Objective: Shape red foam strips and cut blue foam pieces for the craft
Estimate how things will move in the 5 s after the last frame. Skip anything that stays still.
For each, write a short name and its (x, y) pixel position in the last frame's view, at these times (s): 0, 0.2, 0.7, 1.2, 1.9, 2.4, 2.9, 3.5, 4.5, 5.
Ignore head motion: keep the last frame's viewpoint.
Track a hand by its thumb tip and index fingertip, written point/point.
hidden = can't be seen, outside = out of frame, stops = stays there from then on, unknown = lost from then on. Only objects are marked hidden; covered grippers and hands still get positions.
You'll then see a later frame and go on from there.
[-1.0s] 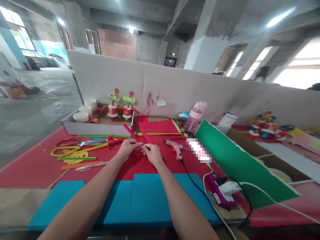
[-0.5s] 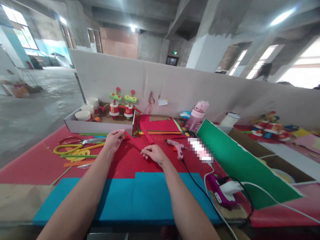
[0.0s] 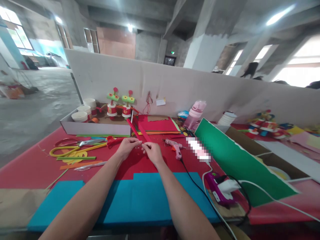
long red foam strip: (138, 137) (136, 135) (135, 135) (134, 139) (140, 134) (132, 133) (132, 132) (127, 133) (129, 132) (126, 128)
left hand: (143, 142)/(141, 145) (139, 140)/(138, 143) (140, 139)/(138, 143) (136, 137)/(133, 141) (134, 136)/(134, 136) (141, 140)/(139, 143) (140, 139)/(138, 144) (138, 139)/(134, 144) (142, 142)/(140, 145) (140, 140)/(137, 144)

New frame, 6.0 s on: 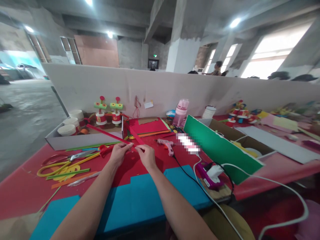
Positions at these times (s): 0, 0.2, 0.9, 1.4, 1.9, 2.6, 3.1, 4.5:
long red foam strip: (112, 137) (112, 136) (107, 135) (94, 137) (119, 143) (101, 144) (125, 172) (135, 190)
left hand: (133, 144)/(131, 148) (134, 144)/(131, 149) (130, 143)/(127, 147) (119, 139)/(117, 142) (132, 142)/(130, 149) (131, 143)/(129, 150) (141, 151)/(139, 151) (139, 150)/(135, 153)
right hand: (136, 147)/(134, 147) (136, 147)/(134, 148) (136, 148)/(135, 152) (144, 145)/(143, 151) (132, 143)/(132, 150) (147, 139)/(147, 150) (144, 140)/(141, 143) (138, 146)/(138, 150)

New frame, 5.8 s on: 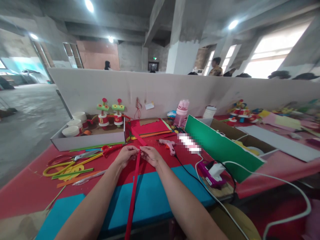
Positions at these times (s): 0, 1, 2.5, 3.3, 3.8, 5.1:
long red foam strip: (134, 189) (133, 189) (127, 191) (127, 187) (132, 187) (154, 185)
left hand: (141, 150)/(138, 152) (143, 151)/(141, 155) (144, 155)/(142, 158) (145, 154)/(143, 156) unknown
right hand: (140, 148)/(140, 148) (141, 144)/(139, 148) (146, 142)/(149, 147) (141, 146)/(145, 152) (141, 144)/(144, 152) (134, 147)/(134, 152)

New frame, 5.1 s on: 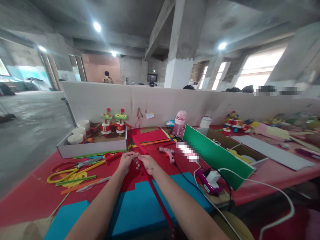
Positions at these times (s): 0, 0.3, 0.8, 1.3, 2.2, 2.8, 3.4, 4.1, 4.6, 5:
long red foam strip: (155, 191) (149, 192) (149, 189) (147, 188) (145, 184) (143, 182) (143, 177) (134, 176) (131, 170) (134, 147)
left hand: (140, 153)/(136, 159) (139, 153)/(135, 158) (138, 153)/(135, 157) (136, 153)/(133, 156) (134, 152)/(131, 154) (131, 151)/(128, 154) (128, 150)/(125, 153) (124, 148)/(123, 151) (125, 148)/(122, 154) (135, 153)/(134, 155)
right hand: (136, 155)/(136, 159) (136, 159)/(136, 164) (139, 167)/(138, 174) (141, 173)/(140, 182) (145, 185)/(146, 197) (150, 197)/(150, 209) (156, 197)/(160, 210) (133, 158)/(131, 152) (129, 167)/(127, 167) (133, 158)/(134, 160)

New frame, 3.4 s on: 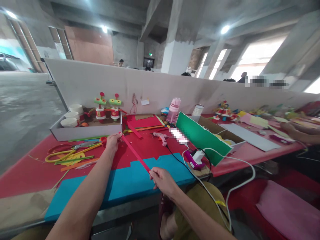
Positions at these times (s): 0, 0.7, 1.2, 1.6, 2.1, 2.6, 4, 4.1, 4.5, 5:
long red foam strip: (137, 156) (129, 156) (126, 151) (129, 130) (131, 127) (131, 128) (143, 133) stops
left hand: (123, 133)/(121, 136) (119, 132)/(118, 135) (120, 132)/(118, 137) (130, 136)/(129, 138) (131, 135)/(131, 136) (132, 135)/(131, 137) (132, 135)/(131, 136) stops
right hand: (148, 170)/(151, 180) (128, 140)/(126, 136) (124, 148)/(123, 148) (128, 141)/(129, 142) (131, 138)/(133, 140) (131, 138)/(134, 140) (143, 130)/(141, 131) stops

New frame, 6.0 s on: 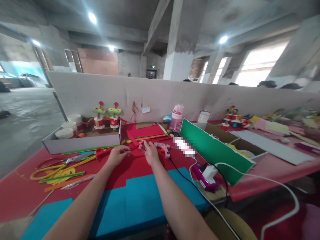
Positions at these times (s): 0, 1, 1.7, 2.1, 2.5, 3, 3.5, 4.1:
long red foam strip: (143, 144) (137, 146) (129, 150) (126, 151) (127, 149) stops
left hand: (129, 152)/(130, 151) (123, 144)/(120, 142) (125, 145)/(122, 149) (119, 141)/(116, 145) (122, 143)/(120, 145) stops
right hand: (144, 140)/(143, 141) (140, 145)/(140, 145) (132, 152)/(135, 151) (132, 151)/(135, 147) (133, 148)/(135, 148) (133, 150)/(134, 150) (132, 150)/(134, 148) (134, 148)/(135, 148)

